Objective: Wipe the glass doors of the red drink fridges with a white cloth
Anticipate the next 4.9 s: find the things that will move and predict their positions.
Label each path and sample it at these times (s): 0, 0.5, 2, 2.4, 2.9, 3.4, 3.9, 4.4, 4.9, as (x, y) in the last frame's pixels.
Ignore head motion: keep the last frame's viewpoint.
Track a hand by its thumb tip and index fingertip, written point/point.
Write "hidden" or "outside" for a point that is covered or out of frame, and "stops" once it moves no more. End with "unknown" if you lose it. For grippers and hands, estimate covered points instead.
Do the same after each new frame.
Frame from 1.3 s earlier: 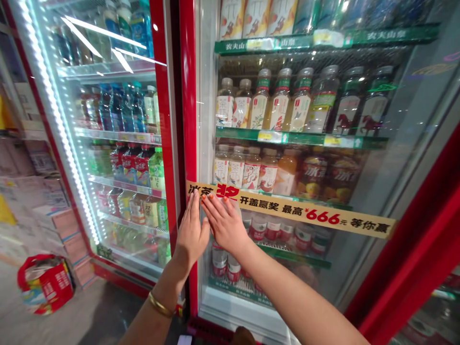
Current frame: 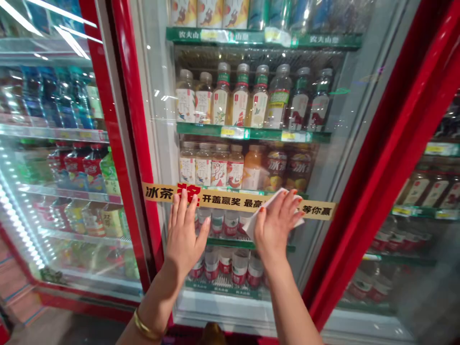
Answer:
white cloth: (273, 215) (304, 231) (294, 223) (299, 233) (287, 229) (289, 214) (294, 219) (292, 219) (302, 220)
left hand: (204, 219)/(194, 194) (220, 221)/(208, 194) (236, 227)/(235, 202) (230, 229)/(229, 206) (218, 235)/(215, 212) unknown
right hand: (258, 212)/(277, 195) (294, 231)/(312, 214) (274, 235)/(284, 216) (281, 241)/(294, 224) (267, 237)/(281, 220) (259, 227)/(272, 209) (269, 232)/(279, 211) (267, 230)/(281, 213) (277, 229)/(294, 212)

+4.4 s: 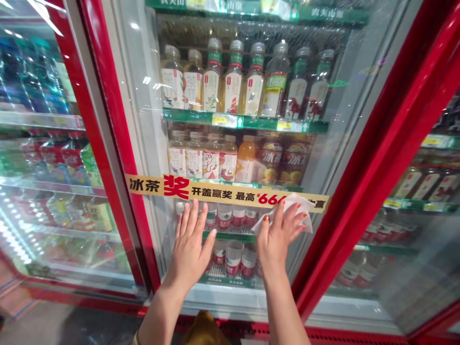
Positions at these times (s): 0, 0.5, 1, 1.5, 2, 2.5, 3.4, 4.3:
white cloth: (285, 213) (296, 213) (271, 204) (233, 186) (199, 193) (178, 191) (291, 219) (296, 233)
left hand: (210, 231)/(205, 205) (211, 230)/(206, 205) (210, 231)/(207, 206) (171, 225)/(160, 201) (163, 229)/(161, 202) (163, 231)/(157, 202) (185, 226)/(174, 200) (245, 224)/(247, 198)
right hand: (260, 223)/(275, 207) (270, 222)/(288, 205) (241, 224)/(246, 203) (216, 220)/(209, 197) (191, 227)/(180, 206) (175, 224)/(163, 201) (270, 224)/(289, 208) (279, 240)/(292, 220)

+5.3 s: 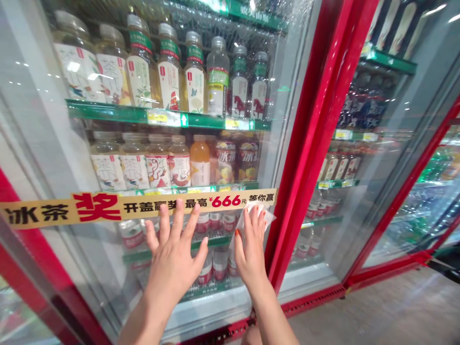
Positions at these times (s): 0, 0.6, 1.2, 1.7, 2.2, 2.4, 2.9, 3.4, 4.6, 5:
white cloth: (254, 218) (268, 206) (245, 223) (213, 206) (192, 213) (205, 198) (169, 197) (137, 174) (56, 193) (33, 172)
left hand: (207, 241)/(197, 208) (202, 239)/(197, 208) (204, 239)/(196, 208) (186, 242)/(179, 211) (160, 226)/(144, 192) (153, 226)/(146, 192) (109, 231)/(102, 197) (97, 227)/(79, 194) (112, 193)/(63, 163) (125, 198)/(67, 157)
right hand: (238, 235)/(245, 212) (247, 221)/(263, 200) (219, 241)/(224, 219) (200, 232)/(192, 210) (184, 239)/(163, 225) (199, 220)/(178, 205) (166, 228)/(139, 210) (127, 213)/(96, 185) (171, 214)/(132, 181) (228, 194)/(232, 169)

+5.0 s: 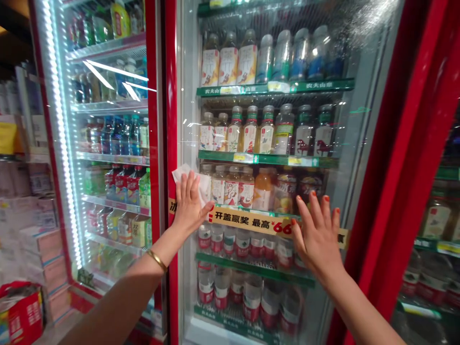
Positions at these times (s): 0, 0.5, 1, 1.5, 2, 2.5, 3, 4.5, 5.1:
white cloth: (191, 183) (219, 179) (255, 190) (279, 195) (284, 199) (290, 202) (272, 199) (201, 206) (204, 220)
left hand: (219, 204)/(203, 177) (230, 195)/(226, 173) (263, 212)/(259, 185) (277, 216)/(291, 196) (284, 223)/(304, 208) (290, 224)/(313, 211) (278, 225)/(295, 203) (214, 221)/(209, 199) (210, 233)/(208, 213)
right hand: (290, 220)/(298, 198) (260, 205)/(270, 182) (280, 206)/(288, 184) (293, 217)/(314, 197) (304, 220)/(329, 201) (321, 227)/(354, 208) (306, 218)/(324, 198) (233, 229)/(225, 210) (231, 228)/(226, 209)

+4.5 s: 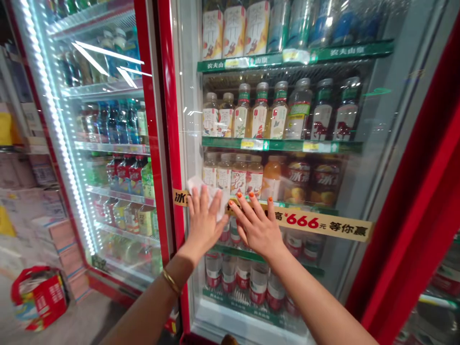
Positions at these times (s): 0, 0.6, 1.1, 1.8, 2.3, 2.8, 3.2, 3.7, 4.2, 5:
white cloth: (206, 198) (209, 213) (200, 216) (228, 188) (262, 202) (269, 197) (288, 189) (305, 203) (319, 214) (322, 202)
left hand: (219, 213)/(214, 191) (216, 226)/(213, 206) (209, 224)/(211, 205) (241, 207)/(240, 184) (267, 222)/(274, 198) (271, 219)/(289, 201) (287, 214)/(309, 194) (302, 225)/(329, 209) (313, 231)/(344, 220) (312, 224)/(342, 208)
right hand: (240, 222)/(232, 202) (238, 221)/(232, 201) (236, 222)/(234, 200) (251, 233)/(242, 210) (292, 232)/(292, 212) (300, 232)/(302, 210) (305, 234)/(306, 213) (321, 237)/(324, 216) (326, 240)/(355, 225) (324, 238)/(342, 220)

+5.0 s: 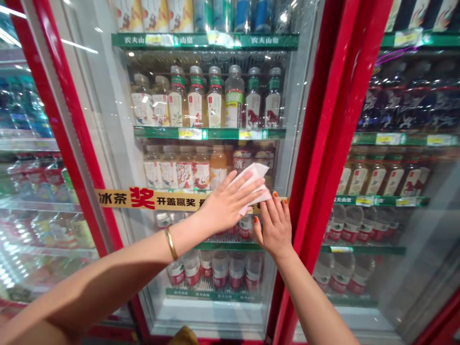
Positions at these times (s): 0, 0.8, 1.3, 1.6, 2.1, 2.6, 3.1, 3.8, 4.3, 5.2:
white cloth: (252, 186) (166, 182) (154, 193) (116, 209) (121, 202) (129, 201) (150, 198) (183, 217) (185, 210) (217, 201)
left hand: (246, 207)/(264, 189) (191, 206)/(185, 182) (179, 209)/(167, 186) (152, 216)/(135, 195) (161, 214)/(137, 191) (150, 206)/(139, 186) (171, 212)/(160, 191) (199, 230)/(198, 208) (196, 224)/(202, 206) (222, 221)/(227, 199)
right hand: (257, 217)/(262, 200) (237, 219)/(231, 201) (193, 219)/(182, 196) (192, 217)/(180, 197) (191, 216)/(179, 197) (191, 216)/(179, 197) (191, 217)/(180, 196) (222, 216)/(215, 196) (234, 219)/(226, 199) (244, 213)/(245, 194)

